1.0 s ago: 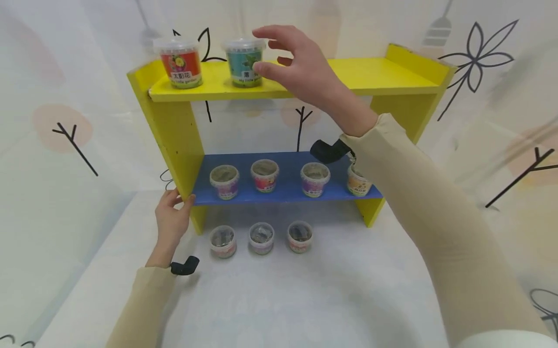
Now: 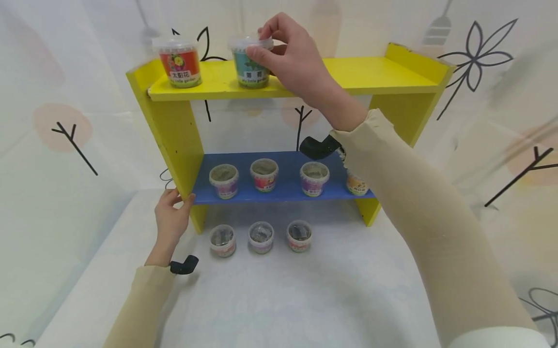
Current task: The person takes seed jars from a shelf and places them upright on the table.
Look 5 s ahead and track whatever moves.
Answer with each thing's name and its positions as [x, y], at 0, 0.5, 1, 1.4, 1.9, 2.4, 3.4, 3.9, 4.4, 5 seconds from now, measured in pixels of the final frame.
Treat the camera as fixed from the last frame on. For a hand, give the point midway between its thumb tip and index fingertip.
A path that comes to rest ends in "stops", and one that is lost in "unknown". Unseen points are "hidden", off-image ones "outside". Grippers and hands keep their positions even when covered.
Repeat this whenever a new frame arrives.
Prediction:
seed jar with teal label: [252, 64] [263, 63] [282, 75] [294, 108] [312, 151] [324, 176] [334, 207] [335, 215] [327, 227] [330, 232]
right hand: [264, 46] [278, 46] [298, 57] [311, 97] [328, 145] [341, 174] [348, 208] [349, 216] [340, 230] [342, 236]

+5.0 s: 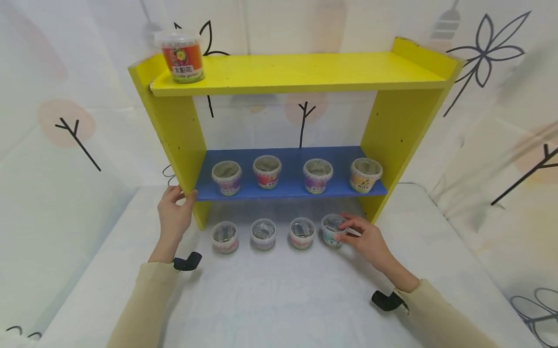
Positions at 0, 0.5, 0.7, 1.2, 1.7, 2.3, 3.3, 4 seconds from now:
right hand: [345, 234] [347, 233] [347, 233] [350, 225] [353, 199] [337, 155] [238, 58] [193, 46]

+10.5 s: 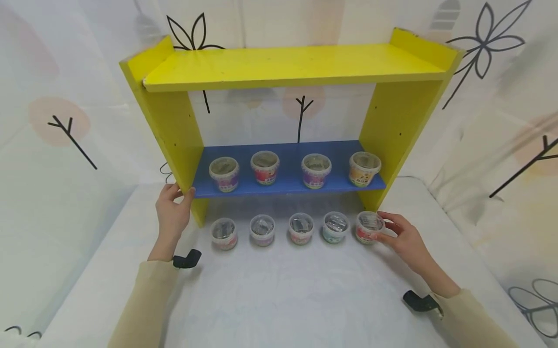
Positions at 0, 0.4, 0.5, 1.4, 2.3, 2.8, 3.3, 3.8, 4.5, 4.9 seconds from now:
left hand: [196, 184] [196, 184] [196, 184] [197, 184] [196, 183] [194, 185] [188, 188] [198, 187] [221, 170] [223, 168]
right hand: [384, 225] [383, 226] [384, 226] [399, 183] [395, 178] stops

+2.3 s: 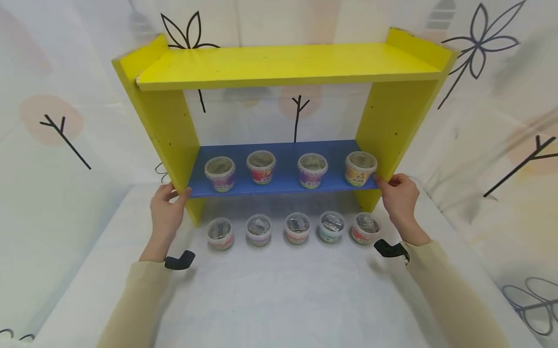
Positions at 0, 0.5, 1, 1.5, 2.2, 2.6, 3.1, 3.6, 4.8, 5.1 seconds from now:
seed jar with purple label: [221, 174] [221, 174] [221, 174] [221, 174] [221, 174] [220, 174] [221, 175] [220, 175] [230, 187] [243, 197]
left hand: [192, 183] [190, 185] [183, 188] [193, 187] [217, 170] [219, 168] [223, 167] [222, 168] [233, 180] [248, 191]

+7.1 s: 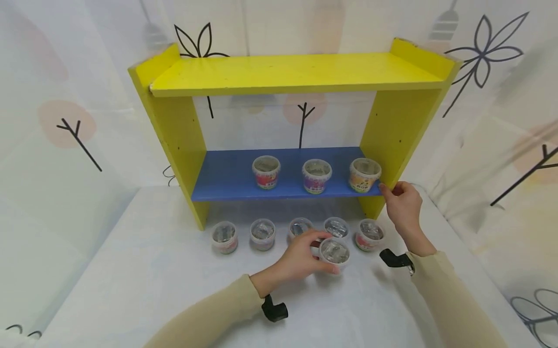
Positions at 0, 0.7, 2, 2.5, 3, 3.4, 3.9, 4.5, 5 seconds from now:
seed jar with purple label: [334, 256] [347, 263] [352, 262] stops
left hand: [344, 254] [357, 261] [358, 262] [355, 259] [340, 245] [313, 217] [277, 189] [262, 173] [270, 165]

